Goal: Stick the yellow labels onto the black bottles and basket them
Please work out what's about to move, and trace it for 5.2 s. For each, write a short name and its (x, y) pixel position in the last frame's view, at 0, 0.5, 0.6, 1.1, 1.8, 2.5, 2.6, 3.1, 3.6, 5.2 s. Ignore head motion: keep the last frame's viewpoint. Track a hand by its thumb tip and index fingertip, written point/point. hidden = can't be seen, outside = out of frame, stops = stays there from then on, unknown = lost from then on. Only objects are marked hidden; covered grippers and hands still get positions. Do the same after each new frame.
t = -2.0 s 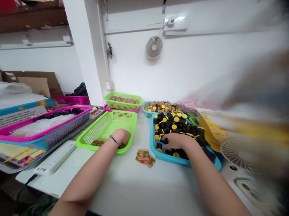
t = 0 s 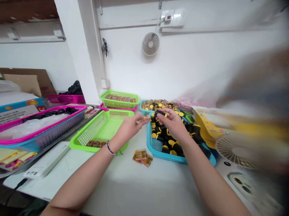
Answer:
black bottle with yellow cap: (160, 114) (155, 116) (155, 116) (154, 117) (149, 122) (148, 122) (147, 122) (147, 117) (143, 125) hidden
yellow printed label: (147, 119) (147, 119) (147, 118) (148, 119) (144, 124) (145, 123) (144, 123) (143, 119) (143, 132) hidden
left hand: (148, 121)/(144, 123) (146, 121)/(151, 114) (145, 121)/(150, 113) (146, 120)/(150, 113) (152, 127)/(151, 119) (151, 129)/(149, 110) (151, 128)/(149, 110) (154, 122)/(138, 100) (154, 128)/(155, 113) unknown
right hand: (158, 114)/(159, 110) (158, 114)/(157, 110) (158, 114)/(156, 110) (156, 116)/(155, 111) (149, 128)/(155, 119) (152, 128)/(154, 119) (151, 129)/(153, 120) (155, 121)/(152, 111) (145, 133)/(143, 119) (162, 148)/(159, 140)

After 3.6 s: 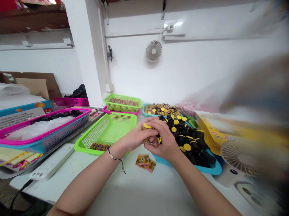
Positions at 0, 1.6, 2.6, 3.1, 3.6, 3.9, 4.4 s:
black bottle with yellow cap: (147, 130) hidden (120, 144) stops
black bottle with yellow cap: hidden hidden (167, 144) (171, 138) (162, 118) (161, 119) (158, 123)
yellow printed label: (147, 136) hidden (119, 145) hidden hidden hidden hidden
yellow printed label: hidden hidden hidden (143, 153) (148, 125) stops
right hand: (149, 137)/(148, 124) (165, 153)/(162, 144) (171, 152)/(162, 144) (173, 144)/(168, 135) (164, 121)/(166, 114) (165, 119)/(163, 112) (162, 125)/(159, 115)

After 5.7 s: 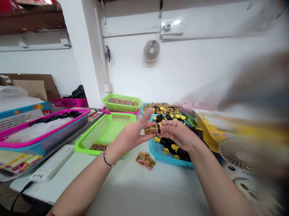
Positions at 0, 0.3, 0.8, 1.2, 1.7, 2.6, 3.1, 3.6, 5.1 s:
black bottle with yellow cap: (154, 129) (153, 127) (151, 121) (151, 127) (145, 128) (145, 128) (145, 128) (145, 127) (114, 142)
yellow printed label: (150, 130) (150, 129) (148, 123) (151, 131) hidden hidden hidden hidden (114, 143)
left hand: (153, 135)/(151, 107) (153, 134)/(148, 107) (155, 127)/(144, 106) (157, 127)/(147, 121) (154, 132)/(147, 118) (153, 133)/(146, 116) (153, 133)/(147, 118) (154, 131)/(146, 117) (146, 167)/(146, 159)
right hand: (159, 128)/(157, 127) (157, 125)/(157, 128) (160, 123)/(156, 118) (152, 134)/(149, 119) (149, 136)/(143, 128) (148, 137)/(145, 129) (149, 138)/(145, 128) (149, 135)/(144, 125) (165, 142)/(162, 144)

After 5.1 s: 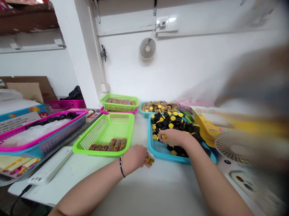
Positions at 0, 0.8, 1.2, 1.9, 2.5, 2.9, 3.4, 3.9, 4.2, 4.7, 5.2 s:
black bottle with yellow cap: (163, 137) (166, 130) (161, 113) (156, 119) (154, 122) (145, 121) (143, 121) (139, 133) (140, 126) (141, 129) (142, 127)
yellow printed label: hidden (143, 147) (146, 125) (148, 122) (144, 125) (140, 123) (139, 122) (139, 139) hidden hidden hidden
left hand: (145, 165)/(145, 157) (140, 146)/(141, 147) (148, 127)/(145, 124) (148, 125)/(146, 109) (150, 130)/(147, 112) (152, 126)/(140, 106) (150, 123)/(139, 110) (149, 132)/(150, 114) (150, 133)/(143, 109) (152, 138)/(149, 116) (152, 133)/(145, 112)
right hand: (163, 140)/(161, 141) (161, 134)/(162, 127) (162, 114)/(161, 108) (157, 119)/(157, 112) (155, 128)/(156, 119) (152, 120)/(151, 113) (146, 131)/(143, 118) (145, 140)/(141, 128) (148, 134)/(140, 127) (144, 136)/(137, 130) (145, 136)/(138, 127)

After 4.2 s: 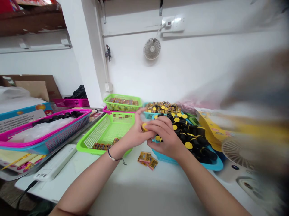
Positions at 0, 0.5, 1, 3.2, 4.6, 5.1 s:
black bottle with yellow cap: (145, 127) (147, 130) (147, 128) (110, 141) stops
black bottle with yellow cap: hidden hidden hidden (170, 133) (163, 120) (158, 126)
left hand: (155, 134)/(147, 110) (156, 139)/(153, 117) (156, 134)/(150, 113) unknown
right hand: (152, 135)/(145, 128) (149, 137)/(142, 131) (149, 137)/(143, 128) (168, 138)/(165, 132) (165, 119)/(160, 111) (161, 132)/(157, 118)

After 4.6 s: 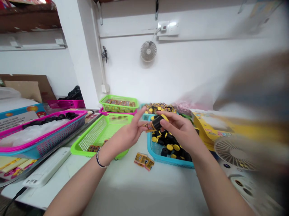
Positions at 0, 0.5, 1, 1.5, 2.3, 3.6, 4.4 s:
black bottle with yellow cap: (158, 122) (153, 127) (148, 127) (144, 121) (142, 129) hidden hidden
yellow printed label: (149, 126) (146, 129) (145, 128) (139, 122) (141, 132) hidden hidden
left hand: (143, 128)/(145, 109) (153, 134)/(133, 100) (148, 136)/(145, 113) (148, 122)/(130, 105) (153, 134)/(142, 111) (112, 130)/(110, 130) (126, 149)/(132, 145)
right hand: (160, 120)/(156, 113) (156, 134)/(152, 119) (154, 133)/(151, 121) (145, 134)/(146, 118) (147, 136)/(142, 127) (160, 125)/(159, 119) (167, 136)/(169, 134)

